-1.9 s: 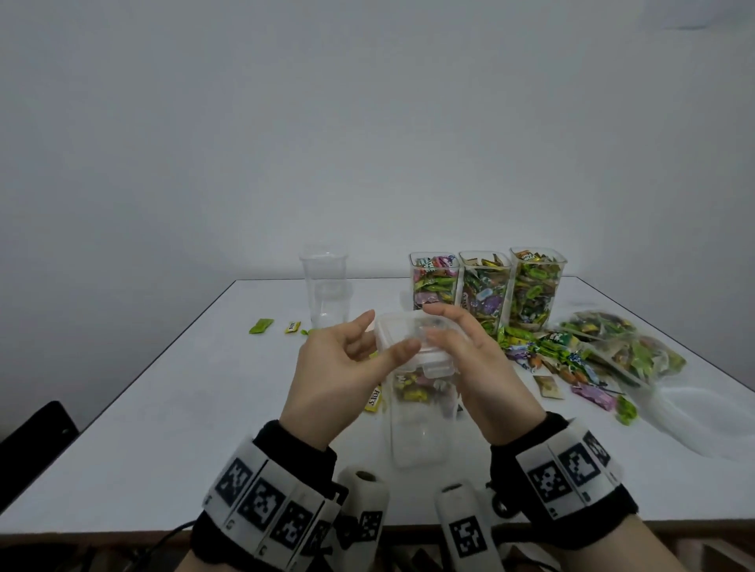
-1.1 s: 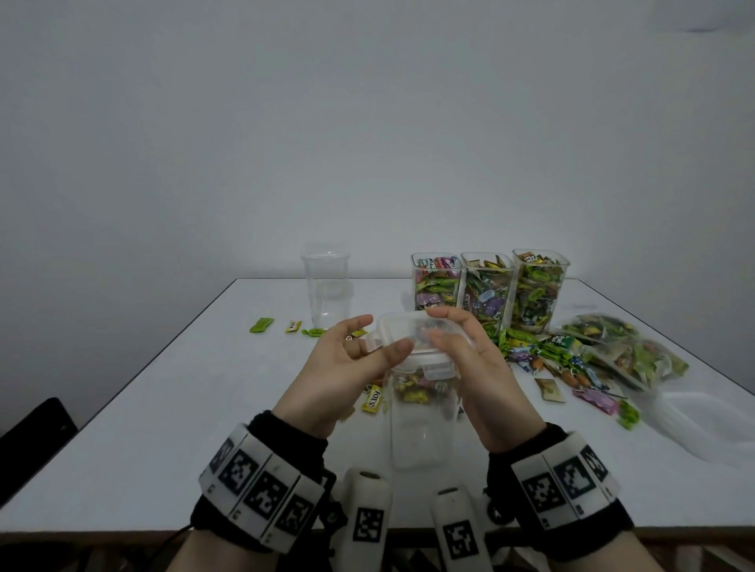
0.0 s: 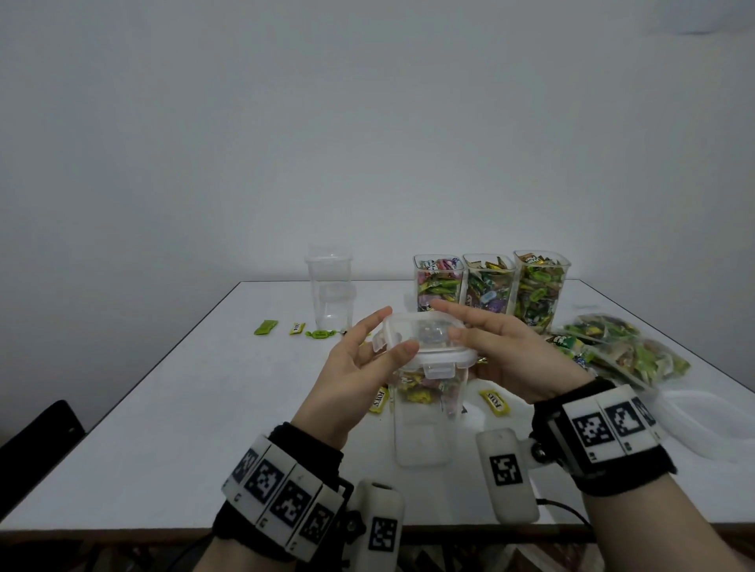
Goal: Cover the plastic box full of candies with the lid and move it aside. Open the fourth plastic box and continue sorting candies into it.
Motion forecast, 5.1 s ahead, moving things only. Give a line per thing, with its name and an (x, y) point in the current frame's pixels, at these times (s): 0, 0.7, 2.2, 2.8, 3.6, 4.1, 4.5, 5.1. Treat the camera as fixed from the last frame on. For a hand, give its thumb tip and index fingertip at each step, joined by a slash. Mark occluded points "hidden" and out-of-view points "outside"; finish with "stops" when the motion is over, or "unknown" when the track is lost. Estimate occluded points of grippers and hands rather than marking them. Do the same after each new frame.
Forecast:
clear tall plastic box: (425, 408) (434, 412) (507, 367) (491, 371) (475, 378) stops
white clip-on lid: (425, 337) (441, 346) (720, 396) (715, 407) stops
left hand: (413, 349)/(397, 305) (443, 409)/(396, 316) (524, 375)/(497, 320) (505, 383)/(487, 334) (367, 438)/(368, 380) (384, 401)/(379, 346) (387, 394)/(400, 351) (371, 358)/(368, 340)
right hand: (446, 332)/(429, 304) (461, 414)/(450, 305) (707, 373)/(699, 371) (716, 401)/(708, 382) (527, 418)/(517, 377) (495, 376)/(496, 331) (484, 365)/(500, 332) (511, 340)/(504, 334)

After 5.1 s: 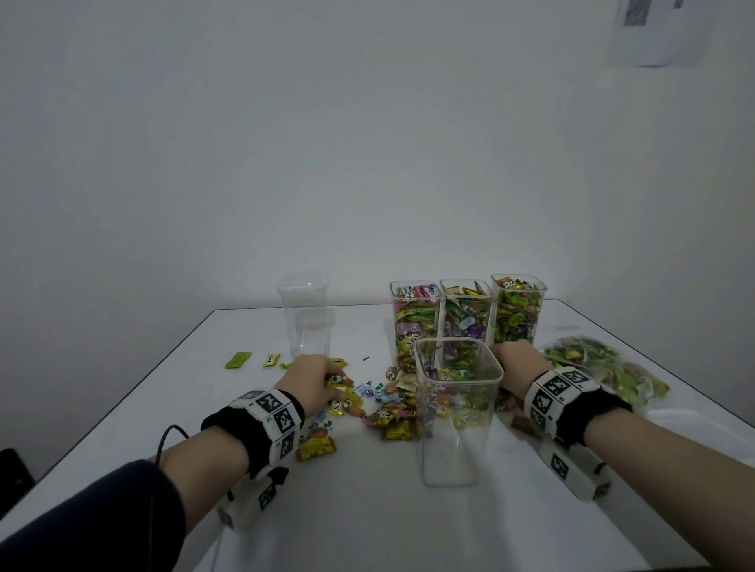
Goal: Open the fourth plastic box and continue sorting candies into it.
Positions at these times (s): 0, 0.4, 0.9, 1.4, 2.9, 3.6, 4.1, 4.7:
clear tall plastic box: (455, 410) (455, 410) (455, 410) (455, 410) (406, 412) (395, 401) stops
handful of yellow and orange candies: (337, 383) (335, 372) (325, 348) (424, 294) (407, 469) hidden hidden hidden
handful of purple and mixed candies: hidden hidden (509, 338) (530, 303) (418, 351) (391, 452) stops
handful of yellow candies: hidden hidden hidden hidden hidden hidden (320, 447) (343, 416)
left hand: (348, 392)/(345, 372) (339, 368)/(340, 364) (327, 339)/(322, 335) (430, 286)/(428, 276) (418, 398)/(377, 327) (347, 448)/(339, 379) (327, 464)/(331, 412) (350, 435)/(361, 394)
right hand: (493, 367)/(486, 360) (488, 358)/(478, 342) (498, 347)/(496, 329) (514, 312)/(510, 298) (393, 358)/(395, 356) (460, 358)/(453, 359) (475, 454)/(465, 393) (460, 407)/(451, 375)

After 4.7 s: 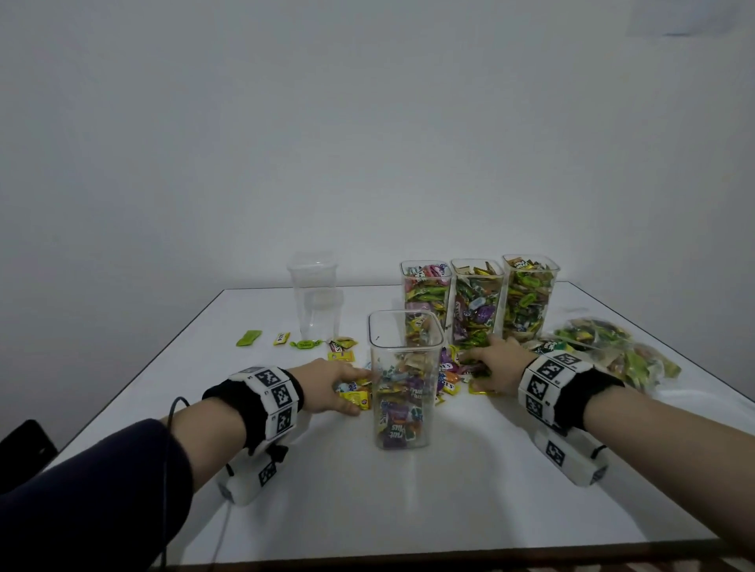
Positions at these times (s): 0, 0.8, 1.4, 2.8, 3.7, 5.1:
handful of yellow candies: (353, 393) (345, 353) (322, 324) hidden hidden hidden
handful of green candies: hidden (484, 364) (486, 341) (432, 284) (404, 397) hidden
left hand: (361, 411)/(371, 372) (353, 362)/(347, 342) (333, 332)/(326, 312) (420, 357)/(373, 298) (414, 364)/(374, 302) (351, 399)/(345, 357)
right hand: (468, 385)/(460, 354) (480, 372)/(472, 353) (489, 343)/(480, 343) (418, 285)/(418, 272) (403, 320)/(401, 327) (460, 408)/(450, 349)

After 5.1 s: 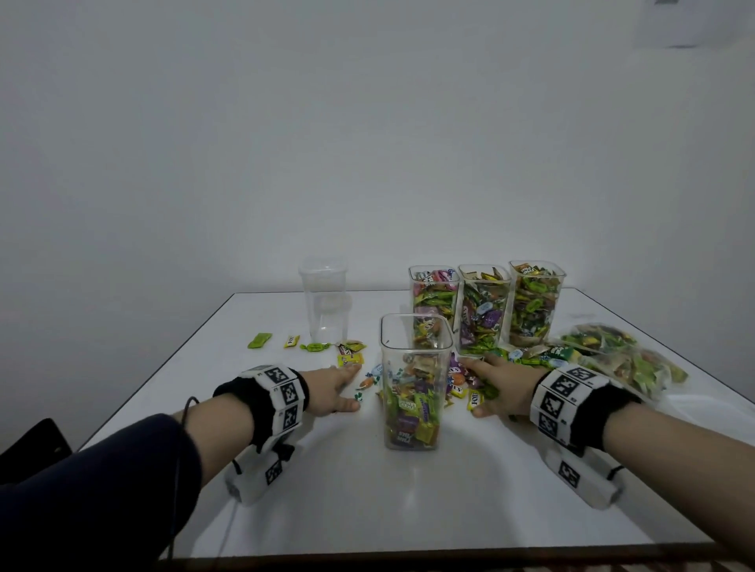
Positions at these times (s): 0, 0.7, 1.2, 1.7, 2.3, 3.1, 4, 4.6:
handful of yellow and white candies: hidden (360, 366) (359, 358) (350, 353) (350, 289) hidden hidden hidden
handful of pink and mixed candies: hidden (478, 377) (479, 349) (481, 330) (491, 305) (472, 294) hidden hidden
left hand: (361, 401)/(354, 360) (370, 384)/(365, 360) (359, 363)/(352, 351) (348, 360)/(342, 345) (354, 292)/(342, 282) (435, 317)/(424, 285) (424, 367)/(388, 303) (348, 456)/(357, 402)
right hand: (467, 411)/(458, 353) (476, 384)/(465, 376) (483, 352)/(467, 346) (485, 336)/(471, 323) (484, 312)/(474, 293) (463, 304)/(456, 280) (418, 318)/(402, 318) (492, 408)/(476, 370)

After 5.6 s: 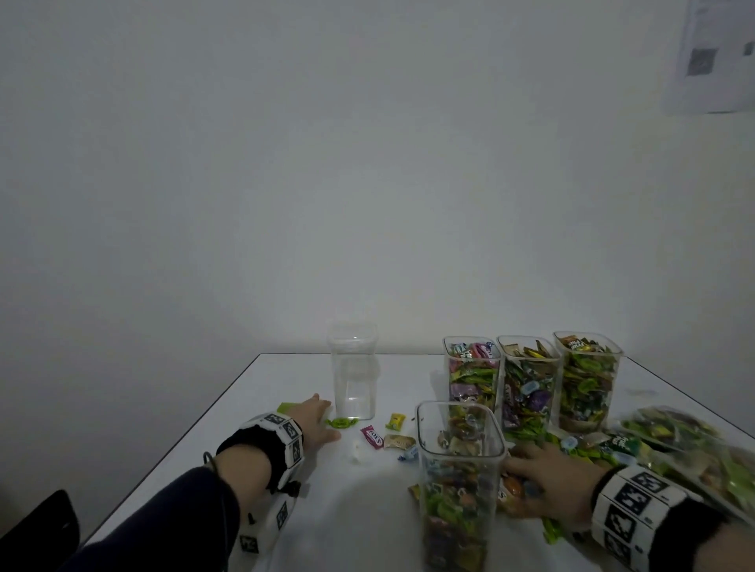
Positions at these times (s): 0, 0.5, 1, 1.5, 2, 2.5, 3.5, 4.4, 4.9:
handful of green and blue candies: (340, 422) (347, 433) (339, 438) (335, 401) (399, 364) (467, 416) hidden hidden hidden
handful of mixed wrapped candies: hidden (517, 475) (527, 474) (531, 445) (526, 427) (531, 417) (460, 407) (466, 490) (466, 490)
left hand: (340, 431)/(325, 396) (343, 448)/(345, 432) (346, 452)/(347, 445) (332, 409)/(339, 408) (403, 372)/(415, 368) (478, 409)/(483, 410) (465, 478)/(422, 398) (320, 455)/(299, 404) (315, 422)/(279, 386)
right hand: (500, 508)/(485, 468) (533, 478)/(517, 487) (537, 474)/(510, 481) (544, 444)/(510, 437) (540, 426)/(514, 417) (542, 411)/(524, 399) (461, 413)/(438, 391) (567, 518)/(546, 452) (536, 442)/(522, 415)

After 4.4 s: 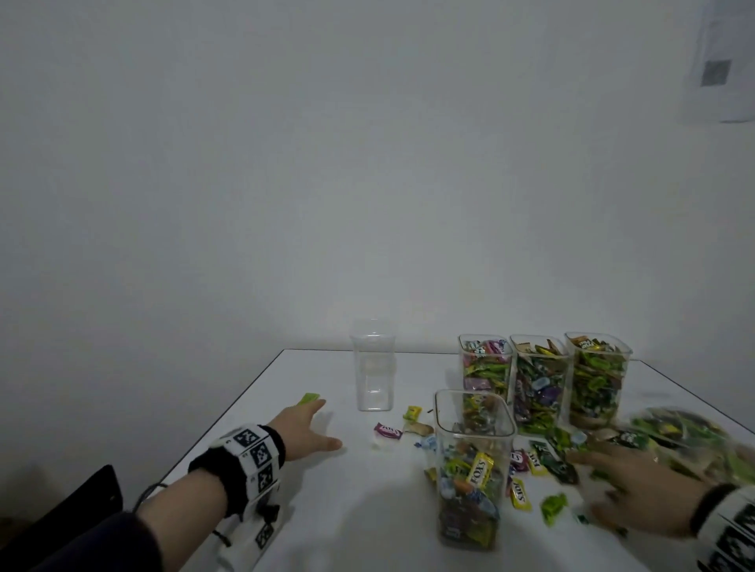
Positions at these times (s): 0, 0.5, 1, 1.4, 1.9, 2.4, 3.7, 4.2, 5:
clear tall plastic box: (473, 469) (473, 469) (473, 469) (473, 469) (473, 469) (473, 469) (473, 469) (468, 469) (373, 445)
handful of green and magenta candies: (309, 399) (312, 395) (343, 408) (404, 430) (417, 433) (410, 426) (488, 415) hidden hidden
handful of green candies: hidden hidden hidden (565, 464) (578, 479) (581, 454) (547, 377) (487, 390) hidden
left hand: (343, 437)/(323, 393) (337, 410)/(304, 377) (368, 433)/(348, 407) (414, 447)/(404, 420) (423, 449)/(425, 435) (408, 432)/(410, 428) (499, 413)/(488, 410) (486, 436)/(449, 383) (388, 408)/(352, 371)
right hand: (571, 500)/(554, 441) (544, 431)/(531, 408) (554, 495)/(542, 446) (562, 473)/(532, 438) (576, 491)/(552, 485) (577, 466)/(560, 459) (531, 375)/(516, 370) (472, 390)/(464, 374) (567, 422)/(564, 437)

